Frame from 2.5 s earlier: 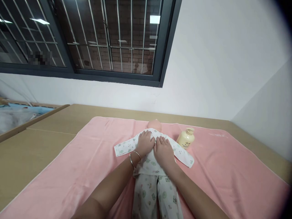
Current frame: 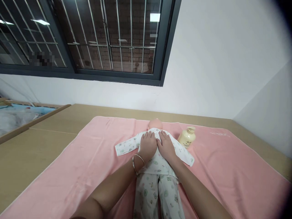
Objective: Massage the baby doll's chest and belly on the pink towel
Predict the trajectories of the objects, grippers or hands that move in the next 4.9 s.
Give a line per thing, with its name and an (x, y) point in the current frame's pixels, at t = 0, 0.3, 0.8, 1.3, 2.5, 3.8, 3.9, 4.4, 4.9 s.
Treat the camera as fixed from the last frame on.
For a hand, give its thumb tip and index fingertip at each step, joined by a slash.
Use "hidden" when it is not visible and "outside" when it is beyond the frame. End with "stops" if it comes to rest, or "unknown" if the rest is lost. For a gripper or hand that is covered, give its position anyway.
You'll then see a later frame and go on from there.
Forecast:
baby doll in white patterned pajamas: (156, 161) (157, 161) (155, 160) (156, 160) (154, 159) (150, 139) (151, 141) (154, 146) (154, 152)
left hand: (154, 139)/(154, 133) (156, 142)/(156, 135) (153, 136)/(151, 130) (155, 140)/(156, 135) (154, 137)/(153, 131) (149, 137)/(150, 131) stops

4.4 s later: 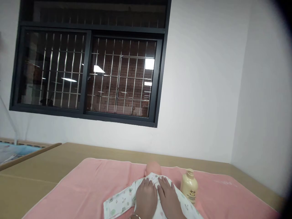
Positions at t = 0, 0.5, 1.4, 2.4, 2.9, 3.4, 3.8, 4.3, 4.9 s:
baby doll in white patterned pajamas: (157, 200) (157, 211) outside stops
left hand: (151, 186)/(155, 183) (152, 183)/(153, 180) (154, 183)/(153, 176) (155, 184)/(154, 176) (156, 184)/(156, 181) (156, 184)/(155, 177) (155, 183)/(154, 176) (156, 183)/(156, 177) (155, 184)/(154, 175)
right hand: (160, 186)/(158, 179) (163, 186)/(159, 180) (161, 187)/(160, 176) (161, 188)/(160, 177) (162, 187)/(160, 177) (161, 192)/(159, 180) (160, 192)/(157, 183) (162, 186)/(160, 176) (161, 189)/(160, 180)

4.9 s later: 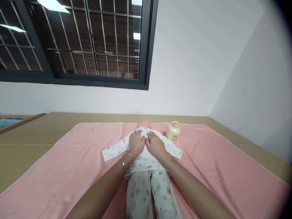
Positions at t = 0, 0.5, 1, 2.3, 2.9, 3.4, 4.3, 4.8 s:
left hand: (143, 136)/(142, 130) (142, 137)/(143, 132) (142, 137)/(142, 131) (143, 136)/(143, 132) (143, 136)/(141, 134) (144, 136)/(143, 137) (143, 136)/(141, 132) (143, 136)/(141, 131)

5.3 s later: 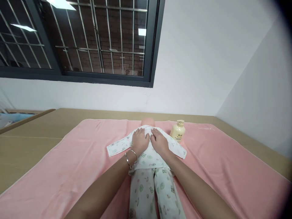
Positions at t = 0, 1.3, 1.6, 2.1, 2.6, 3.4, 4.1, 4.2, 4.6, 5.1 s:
left hand: (147, 133)/(145, 129) (147, 134)/(145, 129) (146, 133)/(145, 128) (146, 133)/(147, 130) (146, 133)/(147, 130) (146, 134)/(146, 134) (146, 134)/(146, 131) (146, 134)/(146, 132) (146, 134)/(147, 135) (146, 134)/(147, 132)
right hand: (153, 135)/(150, 130) (152, 135)/(150, 130) (150, 138)/(148, 133) (151, 135)/(149, 129) (151, 135)/(149, 129) (151, 135)/(150, 129) (152, 136)/(151, 138) (152, 136)/(150, 137) (153, 135)/(150, 130) (152, 136)/(151, 138)

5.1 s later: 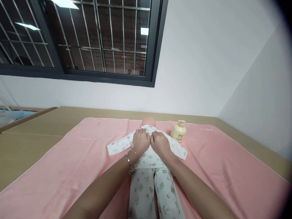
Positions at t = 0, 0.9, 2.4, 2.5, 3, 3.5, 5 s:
right hand: (153, 135)/(152, 138) (153, 135)/(151, 129) (153, 133)/(150, 131) (153, 134)/(149, 132) (151, 138)/(149, 139) (152, 134)/(151, 128) (153, 134)/(151, 129)

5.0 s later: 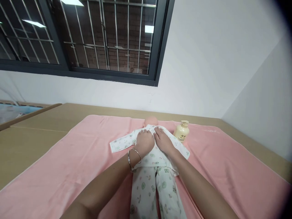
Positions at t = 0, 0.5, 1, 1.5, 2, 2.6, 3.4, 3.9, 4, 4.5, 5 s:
left hand: (152, 136)/(150, 134) (150, 134)/(151, 131) (150, 134)/(149, 127) (150, 133)/(149, 131) (151, 136)/(150, 139) (149, 133)/(151, 129) (150, 134)/(149, 133) (151, 134)/(149, 128) stops
right hand: (155, 133)/(153, 128) (154, 137)/(152, 136) (155, 134)/(153, 128) (156, 134)/(154, 130) (155, 134)/(153, 129) (154, 135)/(151, 131) (155, 135)/(152, 138) (155, 134)/(153, 128) stops

